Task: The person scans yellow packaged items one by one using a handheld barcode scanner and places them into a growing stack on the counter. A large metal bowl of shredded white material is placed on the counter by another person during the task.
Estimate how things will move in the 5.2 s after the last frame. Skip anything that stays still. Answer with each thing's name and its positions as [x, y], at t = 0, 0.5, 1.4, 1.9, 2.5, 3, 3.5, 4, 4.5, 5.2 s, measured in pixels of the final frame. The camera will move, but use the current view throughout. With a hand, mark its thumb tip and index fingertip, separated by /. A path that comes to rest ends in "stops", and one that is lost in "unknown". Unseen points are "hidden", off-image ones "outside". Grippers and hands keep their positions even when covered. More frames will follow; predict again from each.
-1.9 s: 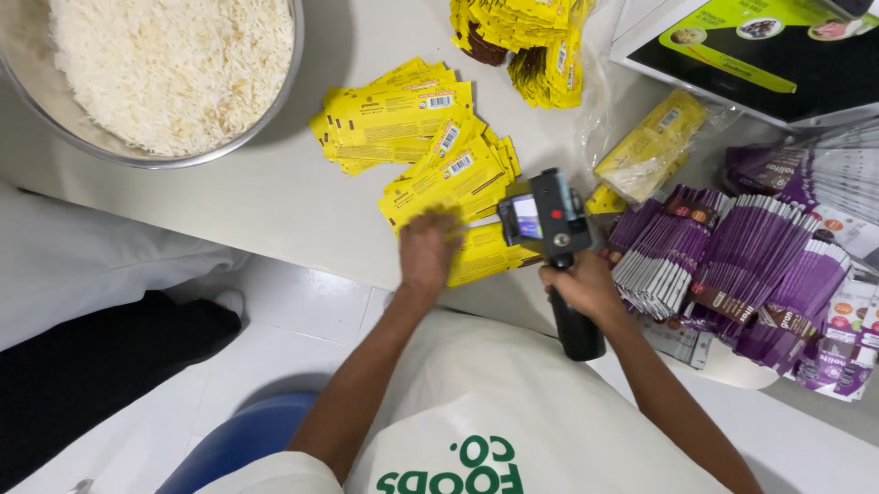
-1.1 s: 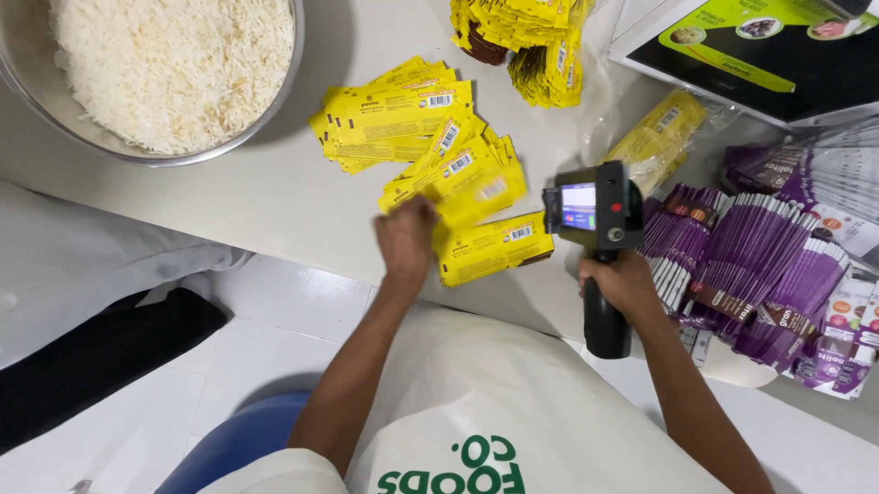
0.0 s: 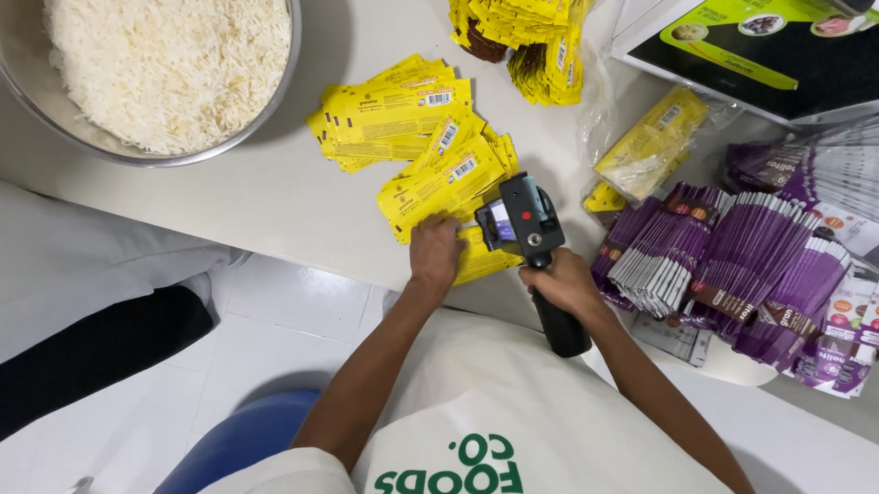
black handheld scanner: [533, 242] [592, 235] [575, 238] [581, 229] [541, 242] [564, 241] [591, 230] [609, 233] stops
yellow packet: [486, 250] [458, 191] hidden hidden hidden hidden hidden hidden hidden hidden
yellow packet: hidden [493, 249] [440, 182] [435, 179] [435, 179] hidden hidden hidden hidden hidden
left hand: [465, 242]/[461, 231] [432, 212]/[419, 194] [435, 210]/[433, 202] [462, 237]/[461, 233] [467, 246]/[463, 238] [469, 234]/[467, 223] [468, 242]/[467, 230] [464, 237]/[469, 227] [464, 238]/[474, 231] [467, 241]/[478, 230]
right hand: [522, 274]/[532, 278] [556, 272]/[573, 268] [554, 272]/[561, 273] [562, 267]/[567, 272] [529, 277]/[539, 277] [539, 277]/[547, 279] [568, 266]/[575, 270] [582, 270]/[593, 272] [583, 273]/[592, 280] [596, 275]/[597, 277]

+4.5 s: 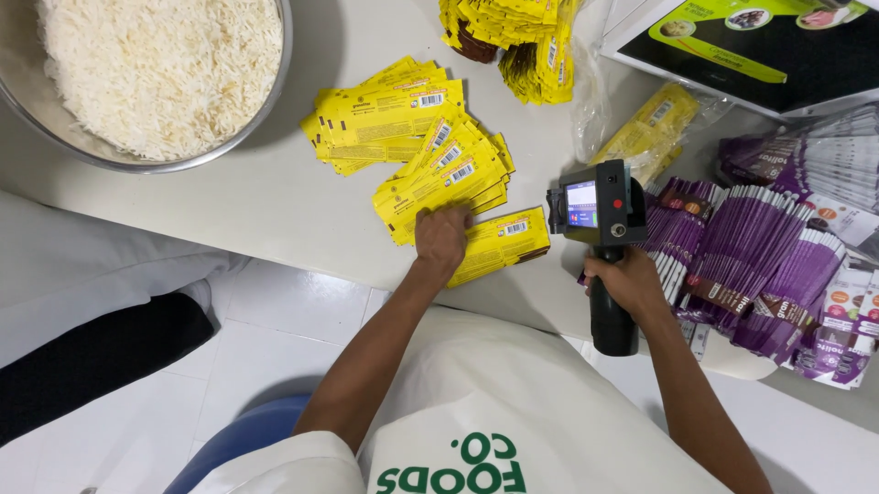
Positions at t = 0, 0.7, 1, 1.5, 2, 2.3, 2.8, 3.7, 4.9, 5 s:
black handheld scanner: [604, 232] [606, 232] [603, 231] [554, 239] [573, 231] [597, 233] [543, 236] [605, 240] [542, 238] [529, 237]
fanned pile of yellow packets: [445, 174] [445, 174] [445, 174] [445, 174] [445, 174] [445, 174] [445, 174] [423, 142] [411, 138] [411, 138]
spread stack of yellow packets: [380, 117] [380, 117] [380, 117] [380, 117] [380, 117] [380, 117] [380, 117] [371, 90] [360, 86] [360, 86]
yellow packet: [490, 243] [490, 243] [493, 243] [408, 207] [408, 207] hidden hidden hidden hidden hidden
yellow packet: hidden hidden hidden [489, 246] [489, 246] [456, 191] hidden hidden hidden hidden
left hand: [459, 237]/[468, 230] [462, 241]/[473, 229] [468, 235]/[471, 232] [463, 246]/[457, 232] [461, 247]/[458, 241] [427, 214]/[423, 193] [463, 241]/[461, 230] [427, 153]/[432, 110] [464, 239]/[458, 225] [467, 245]/[459, 233]
right hand: [577, 268]/[586, 276] [589, 270]/[591, 272] [573, 267]/[587, 269] [536, 277]/[547, 276] [553, 266]/[563, 267] [568, 271]/[576, 274] [530, 267]/[536, 270] [578, 279]/[585, 283] [529, 275]/[536, 281] [521, 274]/[528, 274]

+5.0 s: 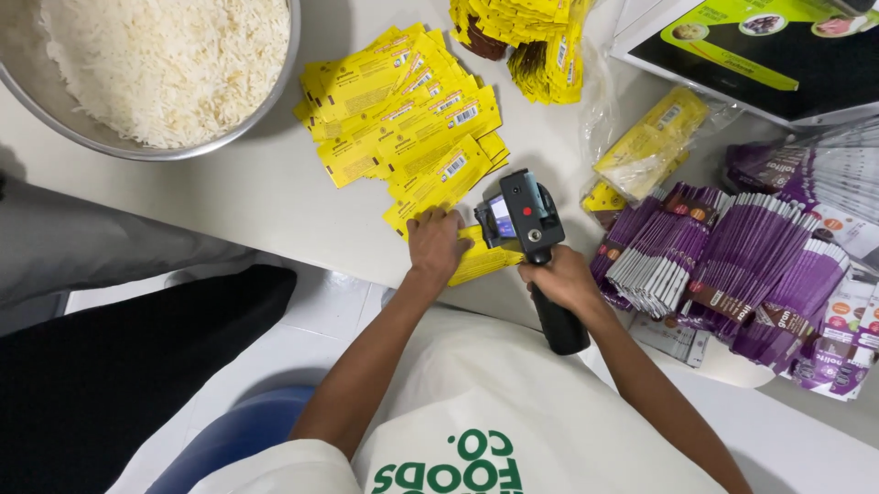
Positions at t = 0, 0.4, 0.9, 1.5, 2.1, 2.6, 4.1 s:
black handheld scanner: [532, 237] [595, 224] [562, 240] [573, 237] [534, 238] [599, 229] [529, 242]
yellow packet: hidden [495, 243] [440, 181] [436, 181] hidden hidden hidden
yellow packet: hidden hidden hidden hidden hidden [496, 243] [433, 198]
left hand: [468, 243]/[461, 231] [462, 240]/[460, 232] [452, 227]/[446, 212] [460, 242]/[459, 234] [466, 244]/[461, 231] [456, 238]/[459, 233] [467, 243]/[462, 231]
right hand: [521, 275]/[528, 275] [572, 261]/[576, 267] [538, 277]/[549, 277] [551, 269]/[563, 272] [524, 273]/[533, 273] [572, 267]/[581, 270] [522, 275]/[530, 277]

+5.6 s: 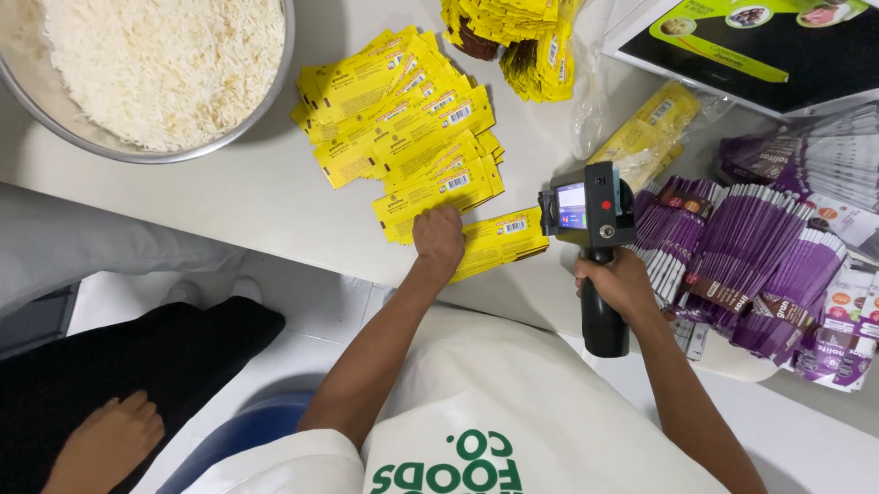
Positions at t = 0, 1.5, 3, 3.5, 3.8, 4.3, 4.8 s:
black handheld scanner: [595, 235] [584, 229] [553, 234] [525, 237] [563, 229] [523, 244] [562, 238]
yellow packet: hidden [483, 233] [442, 194] hidden hidden hidden hidden
yellow packet: hidden hidden hidden hidden hidden [477, 250] [439, 193]
left hand: [460, 237]/[450, 231] [451, 235]/[447, 228] [462, 243]/[460, 237] [462, 239]/[458, 229] [458, 234]/[457, 229] [463, 249]/[457, 239] [419, 219]/[409, 200]
right hand: [565, 272]/[580, 273] [557, 265]/[570, 265] [533, 269]/[546, 269] [515, 272]/[522, 277] [546, 266]/[553, 267] [515, 276]/[523, 284] [544, 269]/[551, 276]

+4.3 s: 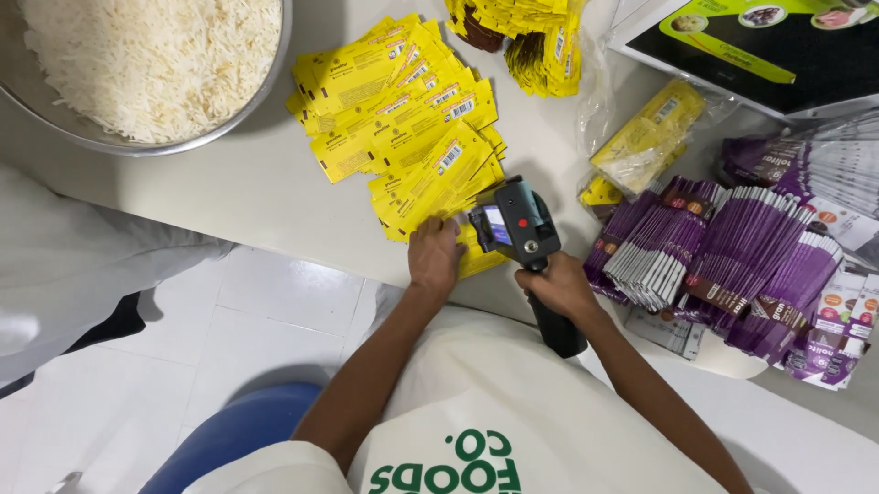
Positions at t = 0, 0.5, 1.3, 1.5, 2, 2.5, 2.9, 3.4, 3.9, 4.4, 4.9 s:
black handheld scanner: [527, 244] [567, 239] [596, 234] [561, 242] [575, 236] [527, 242] [598, 226] [597, 234] [526, 244] [568, 235] [569, 230]
yellow packet: [478, 248] [440, 190] [432, 184] hidden hidden hidden hidden hidden hidden hidden hidden
yellow packet: hidden [482, 247] [488, 231] [429, 177] [423, 179] hidden hidden hidden hidden hidden hidden
yellow packet: hidden hidden hidden hidden hidden [487, 243] [487, 243] [490, 237] [454, 188] hidden hidden
yellow packet: hidden hidden hidden hidden hidden hidden hidden hidden [479, 250] [446, 181] [442, 183]
left hand: [464, 247]/[458, 237] [419, 216]/[410, 197] [450, 230]/[446, 227] [432, 219]/[425, 205] [461, 247]/[456, 241] [463, 240]/[457, 230] [458, 238]/[454, 230] [456, 233]/[453, 229] [466, 246]/[458, 236] [432, 201]/[426, 190] [459, 239]/[456, 233]
right hand: [518, 278]/[526, 285] [548, 270]/[555, 278] [562, 270]/[581, 270] [544, 273]/[550, 278] [556, 264]/[567, 267] [516, 276]/[526, 277] [579, 264]/[579, 266] [570, 274]/[577, 277] [516, 280]/[526, 284] [544, 268]/[550, 276] [548, 268]/[559, 266]

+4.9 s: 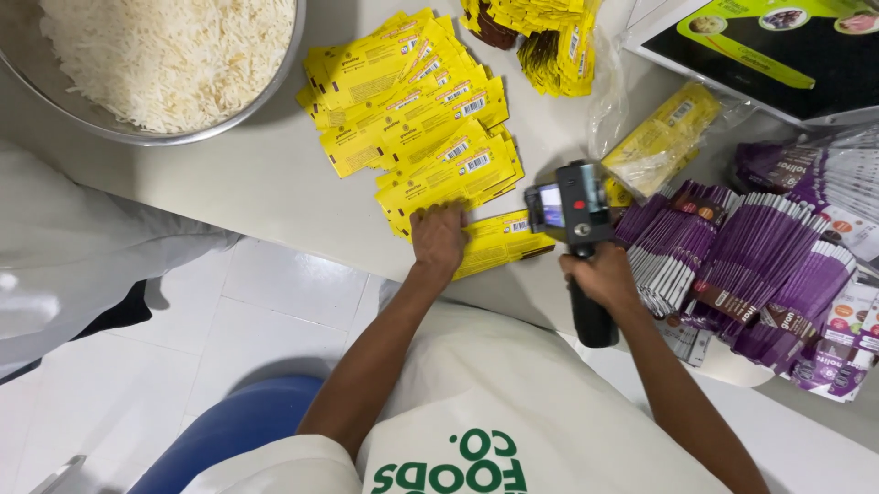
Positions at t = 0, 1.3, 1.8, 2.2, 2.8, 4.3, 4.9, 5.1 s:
black handheld scanner: [578, 231] [603, 240] [606, 240] [608, 240] [537, 244] [534, 247] [572, 241] [536, 244]
yellow packet: [494, 240] [494, 240] [494, 240] [503, 238] [449, 186] hidden hidden hidden
yellow packet: hidden hidden hidden hidden hidden [485, 249] [455, 178] [456, 180]
left hand: [466, 236]/[463, 230] [465, 227]/[473, 214] [481, 230]/[481, 221] [483, 229]/[484, 226] [470, 241]/[463, 230] [470, 248]/[464, 232] [460, 216]/[458, 204] [473, 241]/[467, 228]
right hand: [555, 268]/[566, 266] [569, 281]/[584, 273] [572, 278]/[585, 273] [573, 280]/[587, 275] [525, 280]/[531, 285] [525, 279]/[537, 280] [552, 274]/[564, 268] [526, 279]/[537, 274]

